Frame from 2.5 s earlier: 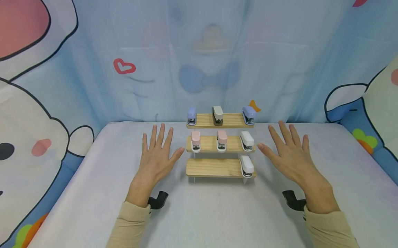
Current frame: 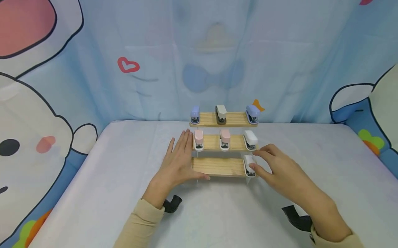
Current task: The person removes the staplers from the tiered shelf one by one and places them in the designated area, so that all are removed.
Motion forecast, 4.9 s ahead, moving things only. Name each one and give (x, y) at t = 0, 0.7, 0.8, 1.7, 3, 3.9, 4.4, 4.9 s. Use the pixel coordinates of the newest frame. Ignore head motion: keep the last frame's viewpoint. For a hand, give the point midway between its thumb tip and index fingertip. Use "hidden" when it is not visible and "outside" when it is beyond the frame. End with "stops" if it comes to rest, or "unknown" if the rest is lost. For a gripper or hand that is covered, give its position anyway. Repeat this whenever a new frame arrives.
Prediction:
white mini stapler: (249, 165) (249, 165) (249, 165) (248, 168) (270, 164) (278, 151) (277, 147) (275, 145)
right hand: (260, 158) (252, 164) (252, 164) (253, 168) (272, 161) (280, 150) (280, 146) (278, 146)

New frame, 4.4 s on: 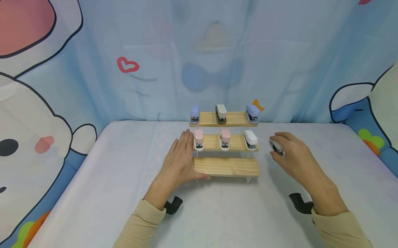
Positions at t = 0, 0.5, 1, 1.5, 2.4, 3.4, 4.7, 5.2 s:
white mini stapler: (277, 147) (275, 145) (275, 148) (274, 149) (268, 153) stops
right hand: (280, 146) (278, 145) (279, 148) (278, 149) (275, 150) (278, 136) (256, 141) (258, 142)

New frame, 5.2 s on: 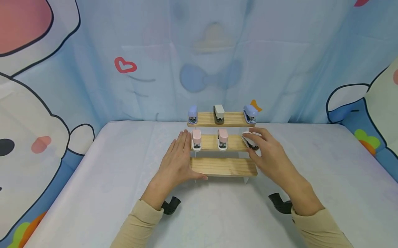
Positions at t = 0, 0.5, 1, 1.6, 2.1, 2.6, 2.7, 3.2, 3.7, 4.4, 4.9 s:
white mini stapler: (251, 142) (257, 141) (266, 138) (277, 136) (284, 139) (286, 141) (287, 142) (286, 146) (285, 150) stops
right hand: (255, 142) (261, 140) (270, 137) (281, 135) (286, 136) (289, 139) (289, 140) (288, 146) (288, 148) (290, 150) (289, 144)

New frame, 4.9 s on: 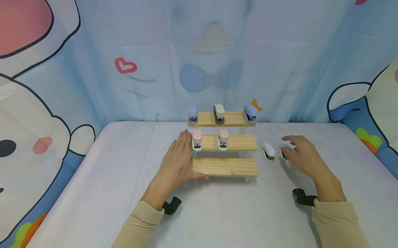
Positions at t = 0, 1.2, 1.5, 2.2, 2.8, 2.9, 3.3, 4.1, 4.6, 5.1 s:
pink mini stapler: (223, 139) (223, 139) (223, 139) (223, 139) (225, 140) (225, 140) (226, 142) (237, 140) (247, 141) (258, 140)
right hand: (290, 143) (269, 135) (262, 136) (235, 138) (231, 142) (232, 141) (233, 141) (243, 139) (252, 139) (264, 139)

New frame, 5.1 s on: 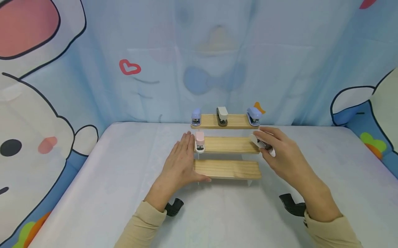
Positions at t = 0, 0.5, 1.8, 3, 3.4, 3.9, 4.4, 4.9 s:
pink mini stapler: (261, 142) (276, 141) (300, 142) (305, 148) (305, 151) (304, 154) stops
right hand: (267, 141) (278, 138) (302, 138) (309, 146) (308, 150) (308, 152) (312, 150) (311, 147)

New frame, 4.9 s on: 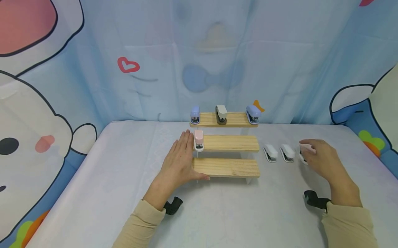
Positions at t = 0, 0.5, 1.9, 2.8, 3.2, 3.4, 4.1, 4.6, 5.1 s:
pink mini stapler: (199, 140) (199, 140) (199, 140) (199, 140) (199, 140) (199, 140) (201, 141) (206, 140) (209, 142)
right hand: (310, 145) (306, 138) (262, 136) (222, 139) (214, 140) (211, 140) (210, 141) (215, 140) (216, 143)

